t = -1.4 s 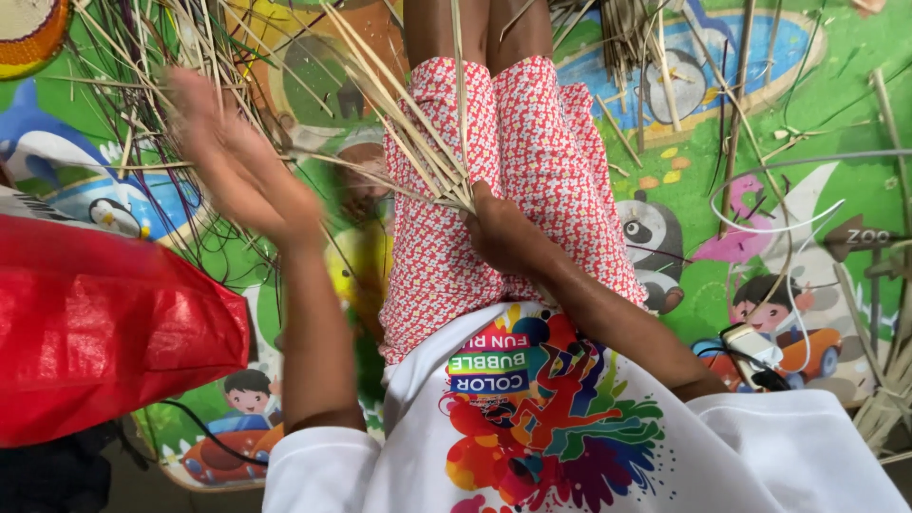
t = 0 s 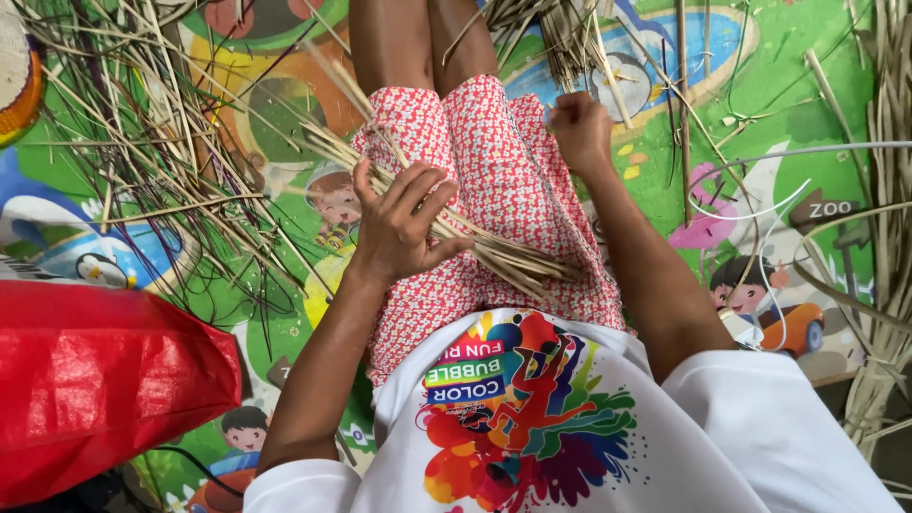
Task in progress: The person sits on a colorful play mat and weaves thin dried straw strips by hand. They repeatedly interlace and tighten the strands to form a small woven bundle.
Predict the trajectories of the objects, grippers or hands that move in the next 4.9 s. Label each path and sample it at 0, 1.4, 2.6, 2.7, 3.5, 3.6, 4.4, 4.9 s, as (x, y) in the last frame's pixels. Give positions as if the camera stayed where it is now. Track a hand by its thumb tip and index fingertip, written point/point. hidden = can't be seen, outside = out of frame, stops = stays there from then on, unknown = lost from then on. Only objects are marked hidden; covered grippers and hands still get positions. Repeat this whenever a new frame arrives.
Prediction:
woven bundle of straw strips: (445, 224) (402, 220) stops
single dried straw strip: hidden hidden hidden hidden (429, 90) (427, 80) (397, 212) (475, 151)
left hand: (474, 248)/(455, 190) (378, 219)/(372, 203) (417, 272)/(419, 265) (410, 277)/(412, 274) (367, 255)/(373, 251) (363, 256)/(369, 250) (382, 231)/(387, 218) (345, 214)/(353, 207)
right hand: (551, 117)/(553, 108) (558, 103)/(559, 104) (542, 51)/(542, 58) (561, 35)/(559, 41) (443, 142)/(439, 147) (433, 160)/(437, 177) (381, 217)/(384, 209) (454, 182)/(434, 206)

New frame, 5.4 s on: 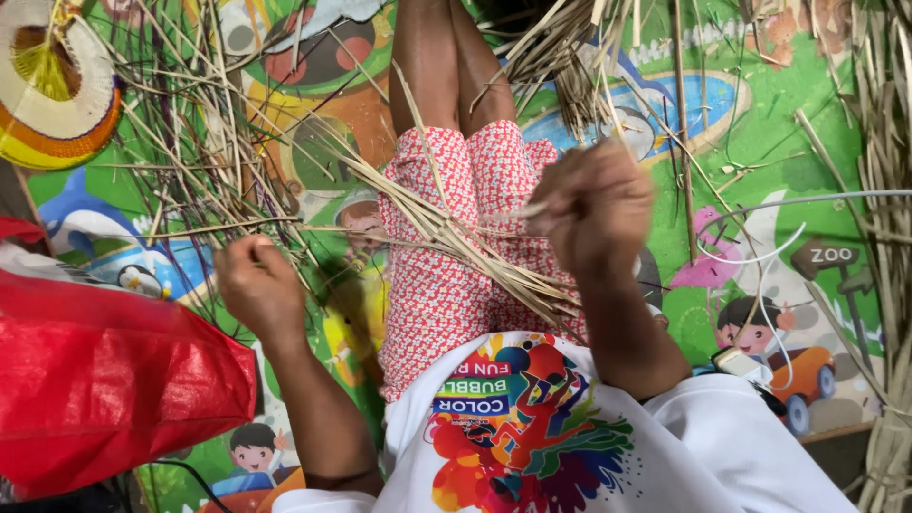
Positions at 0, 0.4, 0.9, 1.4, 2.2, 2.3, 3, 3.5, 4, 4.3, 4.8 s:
single dried straw strip: (530, 212) (456, 211) (448, 177) (449, 161) (470, 273) (466, 281) (448, 271) (387, 215) (448, 162) (438, 173) (446, 172)
left hand: (266, 244)/(275, 243) (414, 226)/(424, 207) (399, 189)/(398, 179) (336, 188)/(340, 181) (362, 207)/(368, 214) (404, 185)/(407, 181) (375, 166)/(384, 156) (258, 156)/(263, 151) (391, 193)/(377, 169) (427, 206)/(433, 198) (441, 221)/(438, 208)
right hand: (589, 170)/(567, 198) (499, 203)/(472, 211) (510, 158)/(485, 157) (550, 132)/(529, 133) (499, 170)/(489, 188) (474, 187)/(471, 202) (442, 223)/(445, 228) (460, 248)/(459, 261) (468, 196)/(470, 202) (454, 200)/(457, 204) (459, 192)/(456, 198)

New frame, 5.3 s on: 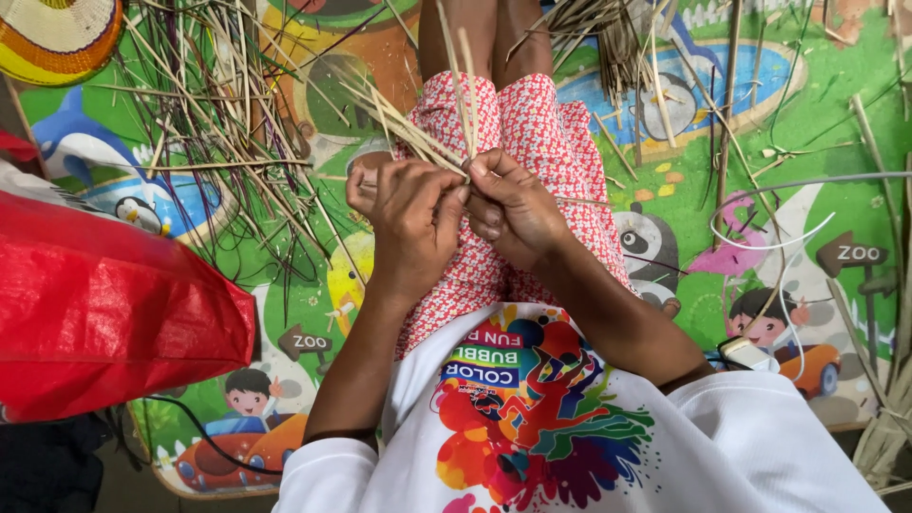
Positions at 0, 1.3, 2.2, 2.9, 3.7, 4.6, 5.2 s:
woven bundle of straw strips: (453, 164) (456, 176) (458, 176) (459, 178) (469, 180) (469, 177) (461, 179)
left hand: (463, 184)/(460, 181) (439, 195)/(445, 192) (450, 197)/(447, 201) (444, 201)/(443, 201) (447, 194)/(445, 191) (457, 198)/(453, 195) (456, 198)/(454, 199)
right hand: (478, 166)/(478, 170) (464, 209)/(472, 197) (458, 206)/(457, 212) (437, 171)/(446, 172) (468, 224)/(474, 227) (460, 187)/(464, 205) (456, 172)/(470, 172)

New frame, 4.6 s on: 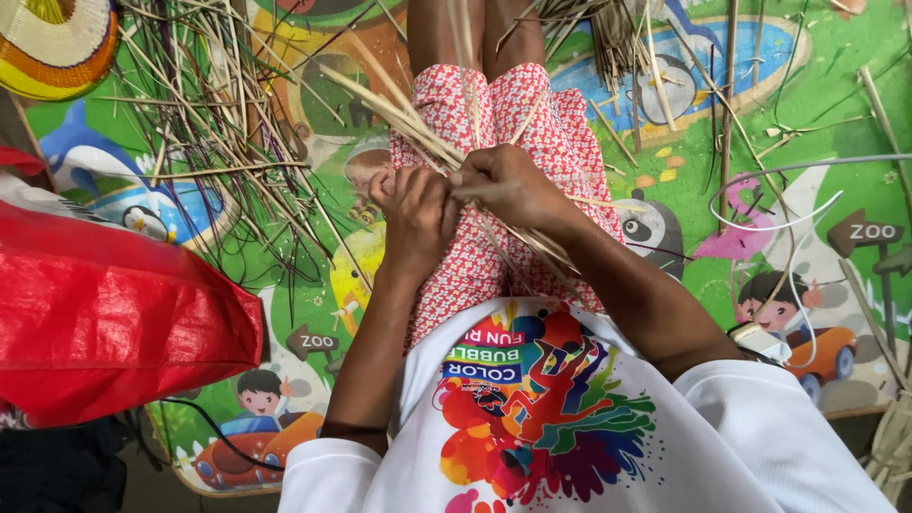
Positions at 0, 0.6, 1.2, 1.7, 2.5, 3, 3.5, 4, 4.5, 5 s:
left hand: (454, 193)/(450, 190) (453, 193)/(451, 195) (435, 190)/(438, 187) (445, 180)/(448, 177) (453, 186)/(451, 190) (454, 188)/(448, 192) (442, 177)/(443, 184) (454, 171)/(452, 174) (459, 185)/(453, 183) (445, 176)/(447, 168)
right hand: (456, 182)/(461, 200) (453, 168)/(467, 167) (477, 208)/(475, 213) (475, 212)/(468, 209) (456, 160)/(449, 172) (432, 161)/(437, 159) (478, 202)/(472, 201) (471, 191)/(472, 188) (457, 168)/(459, 188) (436, 155)/(438, 156)

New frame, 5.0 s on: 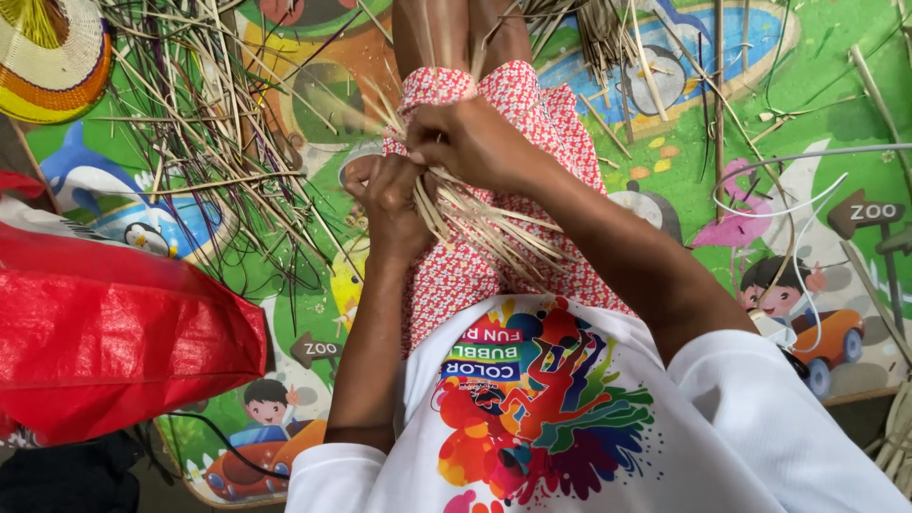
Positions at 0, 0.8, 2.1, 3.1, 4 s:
left hand: (432, 179)/(434, 170) (435, 170)/(437, 170) (450, 156)/(372, 126) (445, 181)/(438, 157) (411, 186)/(409, 191)
right hand: (420, 158)/(422, 159) (449, 174)/(470, 151) (422, 210)/(435, 211) (431, 212)/(442, 214) (418, 209)/(440, 212)

